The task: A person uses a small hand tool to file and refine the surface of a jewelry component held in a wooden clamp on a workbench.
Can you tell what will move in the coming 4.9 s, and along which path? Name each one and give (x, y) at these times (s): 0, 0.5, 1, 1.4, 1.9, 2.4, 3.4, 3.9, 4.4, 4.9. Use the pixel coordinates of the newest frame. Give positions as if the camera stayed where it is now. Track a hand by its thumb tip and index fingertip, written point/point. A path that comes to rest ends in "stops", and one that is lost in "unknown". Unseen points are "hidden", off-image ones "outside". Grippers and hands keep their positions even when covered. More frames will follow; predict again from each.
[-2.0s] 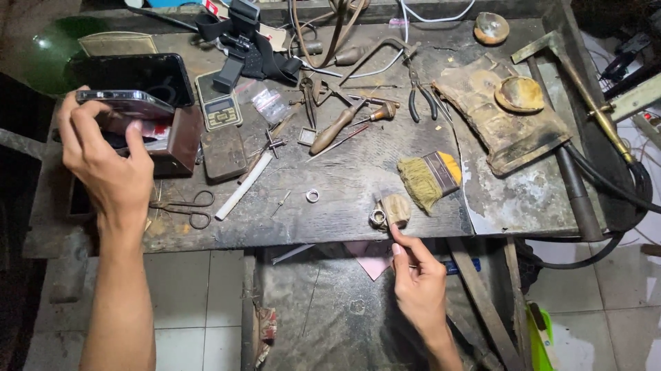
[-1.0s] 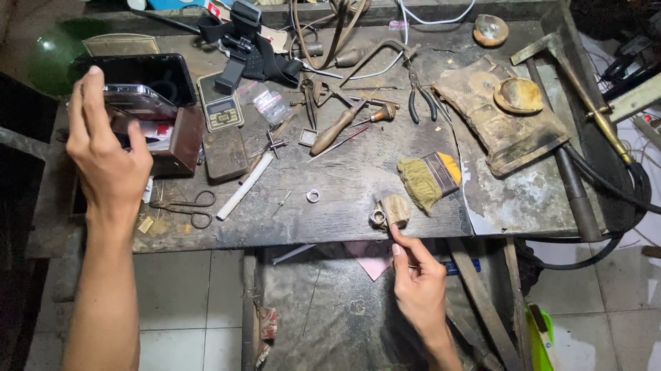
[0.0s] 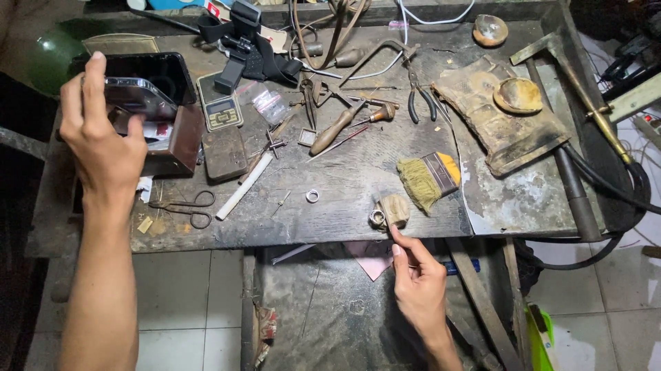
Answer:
left hand: (127, 113)/(94, 56) (146, 108)/(98, 55) (124, 113)/(101, 56) (134, 112)/(99, 56) (131, 113)/(99, 55) (166, 107)/(97, 49) (123, 114)/(100, 50) (129, 106)/(98, 50) (126, 109)/(99, 51) (151, 123)/(91, 40)

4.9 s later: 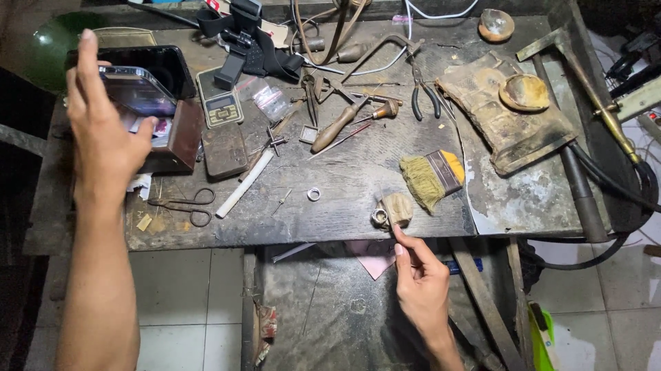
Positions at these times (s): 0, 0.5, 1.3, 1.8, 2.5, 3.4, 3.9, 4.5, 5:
smartphone with white ring on case: (132, 91) (130, 92) (126, 87) (125, 87) (126, 88) (120, 87) (117, 83) stops
left hand: (148, 119)/(85, 33) (164, 120)/(54, 33) (182, 115)/(37, 31) (184, 113)/(40, 32) (178, 108)/(45, 32) (160, 122)/(84, 49) (109, 106)/(94, 43) (127, 127)/(87, 21) (121, 127)/(89, 19)

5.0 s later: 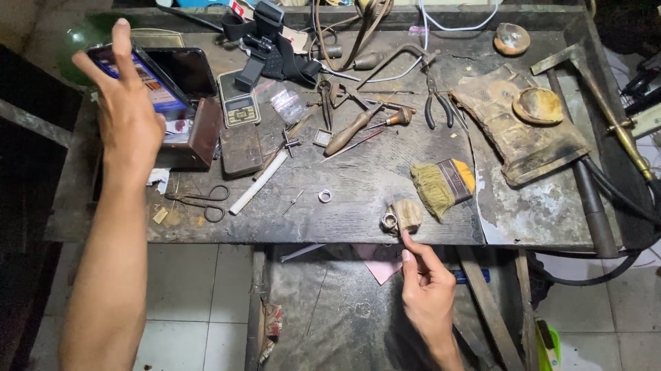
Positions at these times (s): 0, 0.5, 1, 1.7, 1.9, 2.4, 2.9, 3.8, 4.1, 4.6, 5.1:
smartphone with white ring on case: (143, 82) (143, 85) (144, 84) (145, 85) (145, 85) (145, 83) (147, 83) (144, 98) (143, 123) (167, 133) (167, 133)
small metal hand file: (399, 223) (400, 224) (400, 224) (399, 224) (400, 224) (400, 224) (401, 225) (399, 225) (400, 227) (401, 227) (399, 244)
left hand: (144, 125)/(123, 23) (150, 125)/(124, 26) (178, 126)/(126, 26) (188, 124)/(123, 25) (187, 125)/(128, 27) (145, 112)/(125, 30) (135, 105)/(124, 30) (131, 133)/(125, 58) (129, 173)/(133, 104) (343, 234)/(344, 199) (397, 229)/(396, 216)
right hand: (406, 256)/(403, 235) (406, 256)/(403, 236) (407, 257)/(403, 237) (408, 257)/(402, 238) (407, 258)/(402, 239) (408, 256)/(402, 238) (407, 256)/(403, 236) (408, 259)/(403, 238) (408, 259)/(403, 239) (407, 257)/(402, 240) (408, 283)/(404, 257)

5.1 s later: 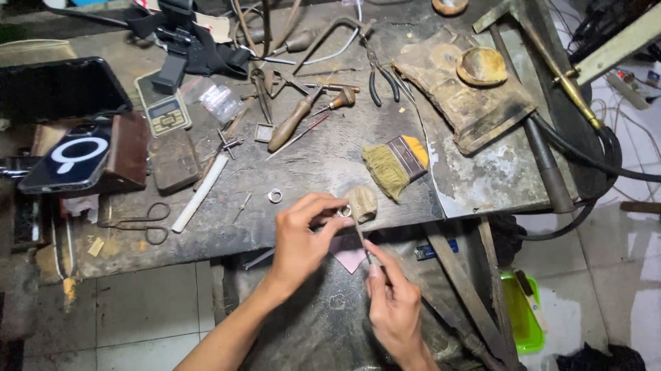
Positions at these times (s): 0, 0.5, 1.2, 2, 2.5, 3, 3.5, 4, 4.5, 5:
small metal hand file: (359, 232) (344, 226) (353, 217) (354, 201) stops
left hand: (352, 218)/(348, 204) (344, 219)/(336, 215) (347, 215)/(344, 209) (348, 213)/(347, 209) (344, 211)/(347, 206) (341, 210)/(348, 203) (352, 212)/(347, 206) stops
right hand: (373, 271)/(366, 243) (356, 263)/(349, 238) (360, 261)/(352, 238) (361, 246)/(355, 222) (365, 249)/(357, 222) stops

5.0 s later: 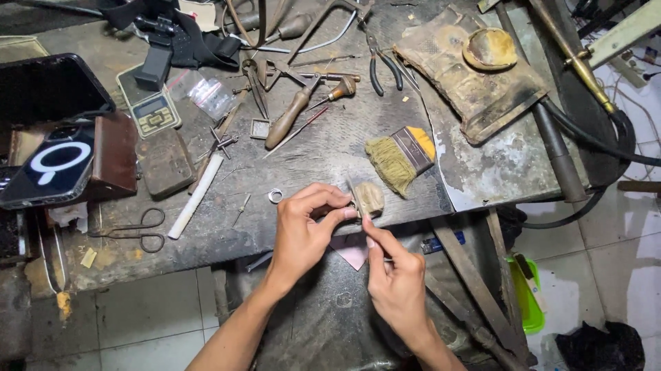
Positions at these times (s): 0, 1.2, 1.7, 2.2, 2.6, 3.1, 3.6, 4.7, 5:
right hand: (372, 245)/(362, 222) (375, 250)/(363, 226) (375, 251)/(362, 226) (377, 249)/(363, 227) (379, 249)/(364, 224) (381, 253)/(366, 227) (382, 253)/(365, 226) (383, 258)/(366, 227) (378, 249)/(364, 223)

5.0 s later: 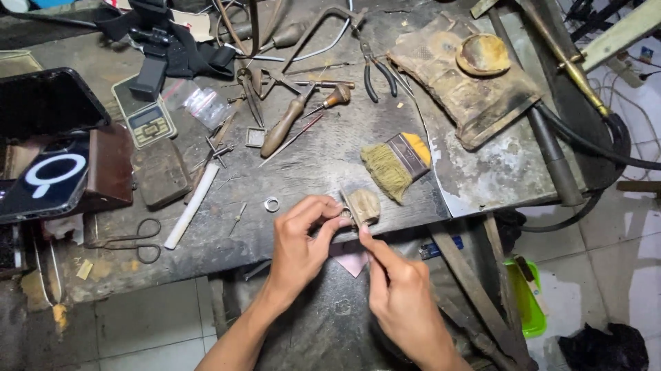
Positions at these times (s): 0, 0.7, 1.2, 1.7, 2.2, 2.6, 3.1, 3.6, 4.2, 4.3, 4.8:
small metal hand file: (352, 210) (351, 209) (351, 211) (354, 216) (353, 215) (352, 217) (353, 220) (353, 220) (354, 223) (354, 224) (352, 212)
right hand: (373, 259)/(359, 232) (370, 254)/(358, 228) (374, 255)/(359, 229) (375, 264)/(360, 237) (371, 261)/(358, 238) (372, 267)/(358, 239) (368, 271)/(356, 242) (364, 272)/(356, 242) (365, 278)/(358, 244) (366, 277)/(356, 245) (368, 259)/(357, 233)

